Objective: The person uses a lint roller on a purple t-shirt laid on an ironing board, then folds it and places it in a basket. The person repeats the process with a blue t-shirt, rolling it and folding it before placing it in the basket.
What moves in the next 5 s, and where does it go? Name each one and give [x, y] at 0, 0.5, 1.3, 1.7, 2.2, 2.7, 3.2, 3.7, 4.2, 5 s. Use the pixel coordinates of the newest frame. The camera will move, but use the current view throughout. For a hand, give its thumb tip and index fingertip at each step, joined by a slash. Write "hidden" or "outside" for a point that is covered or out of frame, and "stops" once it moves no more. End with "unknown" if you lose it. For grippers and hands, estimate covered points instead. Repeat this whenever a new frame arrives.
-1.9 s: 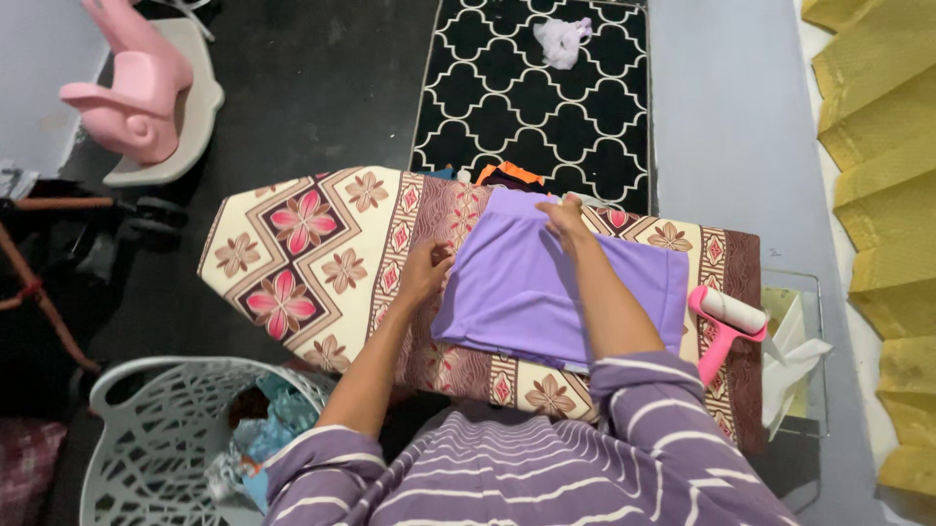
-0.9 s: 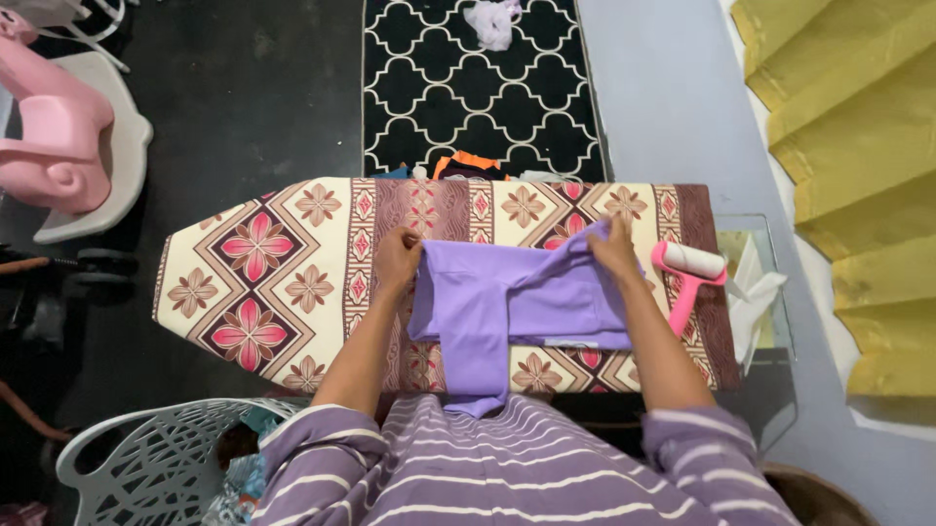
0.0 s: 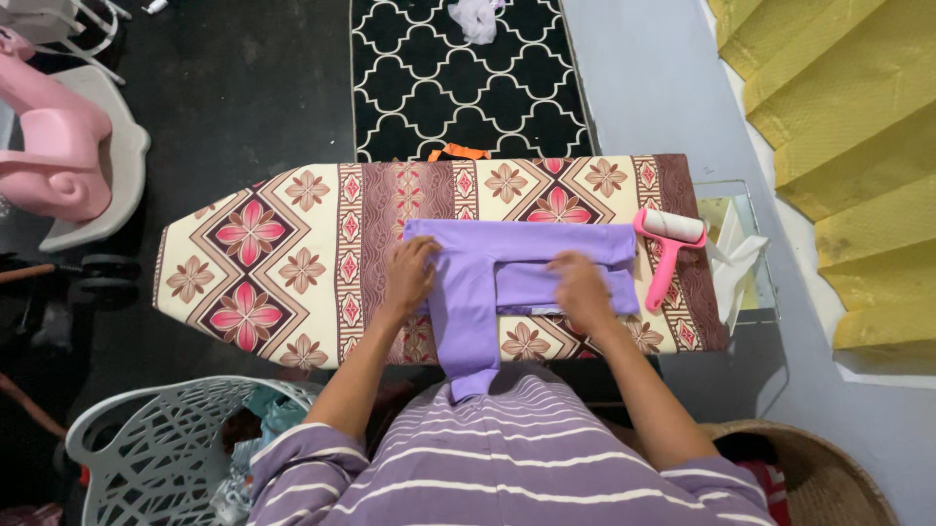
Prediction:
purple t-shirt: [512, 270] [512, 276] [515, 263] [519, 261] [515, 262] [564, 249] [596, 251] [583, 265] [578, 293] [810, 500]
left hand: [435, 264]/[438, 250] [440, 261]/[454, 270] [445, 261]/[443, 253] [450, 245]/[441, 223] [441, 268]/[403, 242] [517, 259]/[522, 212] [516, 256]/[518, 254] [532, 239]/[518, 235] [526, 262]/[529, 266] [726, 448]/[758, 426]
right hand: [565, 287]/[548, 273] [485, 314]/[479, 307] [488, 271]/[499, 246] [585, 248]/[594, 236] [586, 258]/[606, 237] [512, 268]/[520, 251] [579, 271]/[568, 263] [569, 305]/[578, 309] [580, 309]/[584, 300] [782, 520]/[812, 515]

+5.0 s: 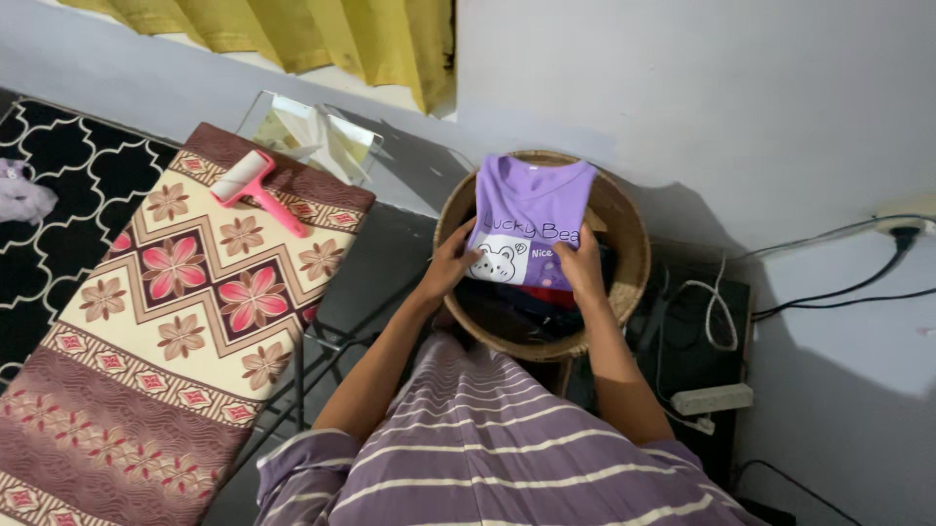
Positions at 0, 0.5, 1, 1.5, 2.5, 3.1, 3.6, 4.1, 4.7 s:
purple t-shirt: [529, 222] [492, 228] [567, 204] stops
blue patterned long-sleeve t-shirt: hidden hidden outside outside [319, 318] [143, 308] [135, 366] [129, 428] [163, 408]
left hand: [480, 254]/[479, 220] [445, 260]/[423, 241] [395, 293]/[391, 276] [358, 290]/[356, 276] [306, 339]/[281, 334] [152, 344]/[132, 337] [43, 400]/[43, 388] outside [116, 405]/[86, 404]
right hand: [555, 244]/[562, 219] [504, 226]/[503, 211] [440, 223]/[425, 235] [427, 201]/[412, 206] [321, 285]/[316, 285] [171, 239]/[140, 215] [215, 224]/[185, 239] [227, 301]/[233, 289] [265, 237]/[261, 215]

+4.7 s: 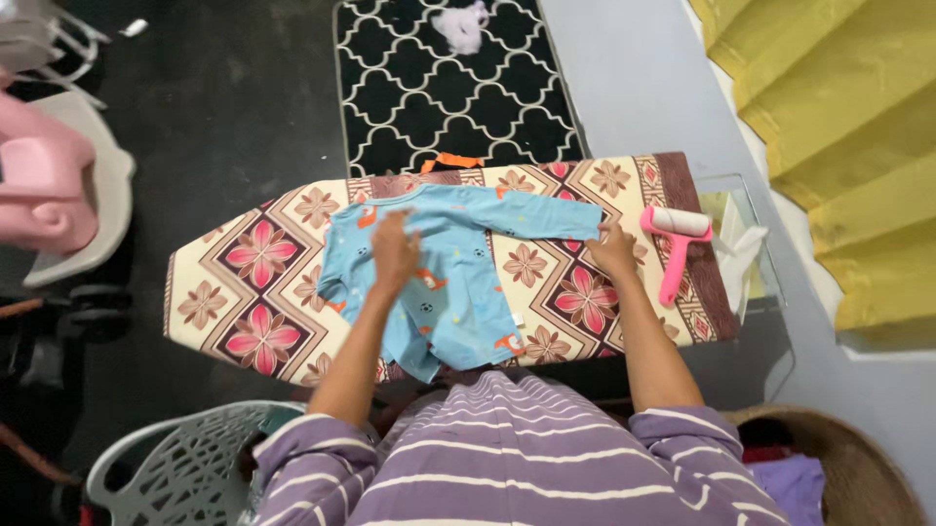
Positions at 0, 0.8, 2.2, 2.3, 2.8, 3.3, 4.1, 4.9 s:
blue patterned long-sleeve t-shirt: [436, 270] [438, 292] [418, 325] [421, 322] [425, 319] [418, 318] [453, 306] [461, 258]
pink lint roller: [677, 234] [677, 234] [477, 271] [510, 276] [609, 287] [678, 257] [678, 277] [661, 264]
left hand: [417, 232]/[410, 213] [490, 310]/[480, 311] [460, 333]/[430, 272] [458, 333]/[429, 269] [458, 331]/[426, 265] [451, 276]/[431, 250] [429, 206]/[423, 195] [448, 313]/[429, 306]
right hand: [584, 240]/[598, 224] [628, 291]/[631, 278] [486, 267]/[494, 259] [518, 272]/[529, 270] [618, 284]/[628, 285] [678, 267]/[677, 273] [606, 244]/[605, 248] [650, 282]/[666, 281]

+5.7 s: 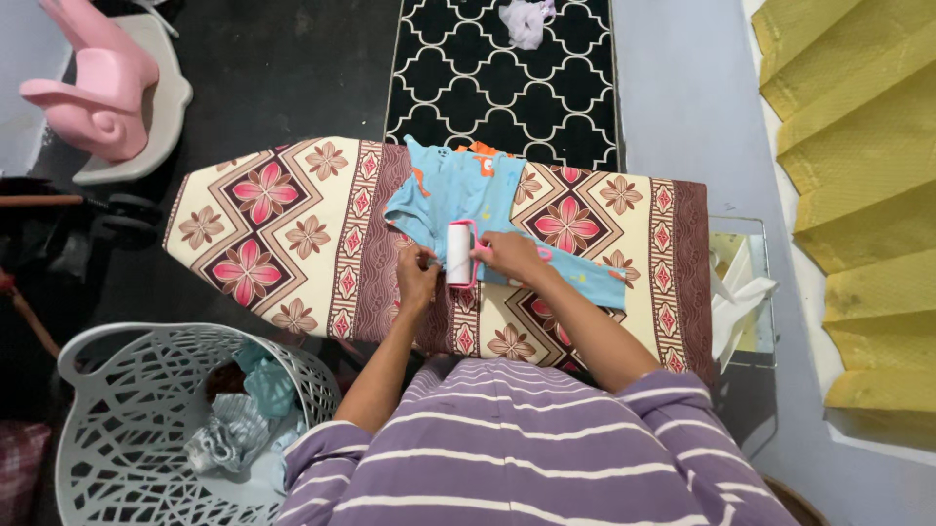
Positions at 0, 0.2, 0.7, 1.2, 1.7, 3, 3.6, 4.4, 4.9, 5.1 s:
blue patterned long-sleeve t-shirt: [461, 209] [456, 208] [461, 207] [461, 213] [437, 225] [461, 278] [421, 250] [405, 254] [412, 249] [412, 251]
pink lint roller: [467, 254] [481, 252] [578, 263] [664, 272] [626, 244] [637, 254] [637, 254] [624, 237] [565, 211] [485, 213]
left hand: [438, 265]/[431, 257] [433, 266]/[435, 258] [436, 261]/[437, 253] [428, 254]/[417, 245] [383, 228]/[384, 209] [394, 221]/[397, 232] [481, 264]/[476, 242] [448, 261]/[447, 250] [453, 255]/[434, 209] [448, 265]/[433, 209]
right hand: [472, 256]/[483, 248] [488, 252]/[499, 244] [587, 264]/[596, 270] [661, 266]/[677, 266] [623, 245]/[650, 227] [568, 247]/[566, 255] [568, 246]/[570, 228] [612, 272]/[636, 260] [576, 228]/[581, 227] [500, 218]/[505, 208]

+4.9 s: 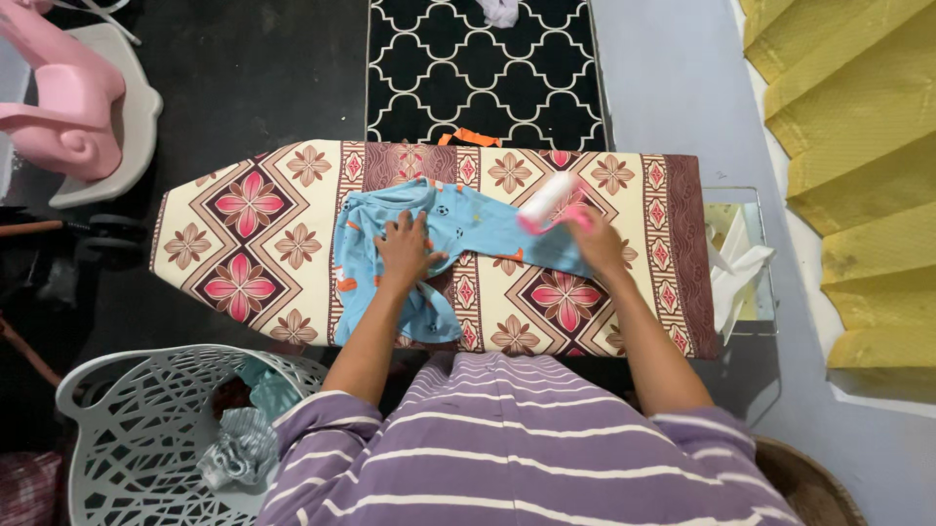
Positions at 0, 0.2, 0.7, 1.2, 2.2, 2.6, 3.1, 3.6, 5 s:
blue patterned long-sleeve t-shirt: [402, 256] [403, 258] [400, 260] [397, 256] [418, 215] [442, 169] [433, 203] stops
pink lint roller: [553, 206] [472, 215] [513, 226] [630, 256] [642, 245] [642, 245] [641, 239] [479, 255] [645, 242]
left hand: [444, 258]/[421, 213] [440, 268]/[421, 213] [437, 272]/[416, 215] [435, 270]/[413, 215] [397, 142]/[402, 129] [425, 206]/[420, 195] [414, 260]/[394, 251] [424, 262]/[403, 251] [450, 264]/[449, 263]
right hand: [567, 220]/[572, 218] [489, 217]/[494, 206] [528, 230]/[534, 218] [637, 256]/[648, 252] [581, 194]/[585, 193] [626, 225]/[624, 215] [636, 249]/[656, 243] [496, 248]/[502, 240] [647, 247]/[676, 241]

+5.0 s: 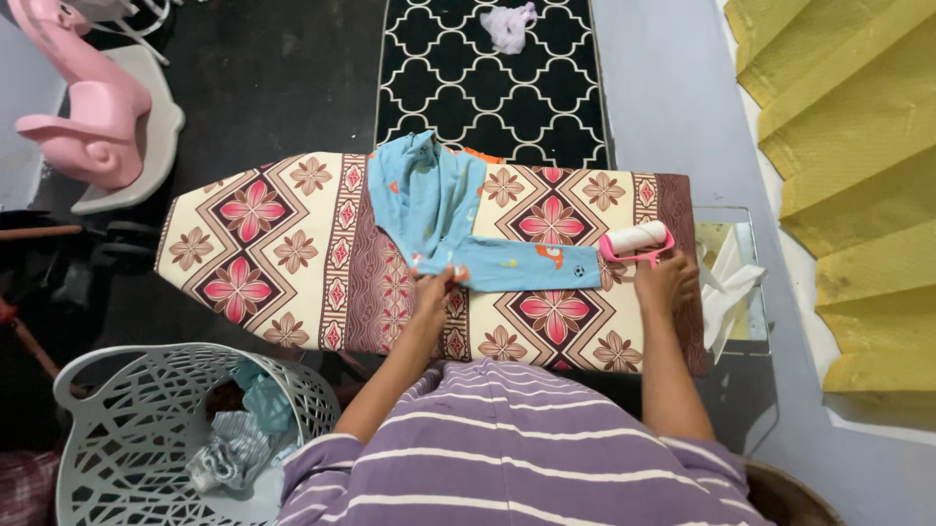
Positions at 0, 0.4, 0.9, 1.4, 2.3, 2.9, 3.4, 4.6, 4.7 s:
blue patterned long-sleeve t-shirt: [431, 205] [447, 207] [444, 237] [537, 77] [502, 240] stops
pink lint roller: [638, 244] [640, 246] [640, 246] [640, 246] [640, 246] [616, 230] [434, 261] [440, 257] [473, 259]
left hand: [450, 264]/[448, 264] [427, 241]/[442, 236] [359, 224]/[383, 216] [369, 108]/[377, 89] [416, 306]/[407, 291] [401, 276]/[388, 273] [394, 277]/[391, 276] [395, 278]/[385, 274] [394, 277]/[384, 274]
right hand: [642, 254]/[671, 250] [514, 219]/[491, 235] [599, 176]/[573, 173] [680, 152]/[693, 110] [610, 290]/[604, 286] [640, 263]/[652, 251] [478, 263]/[484, 252] [480, 262]/[489, 256] [512, 264]/[522, 259]

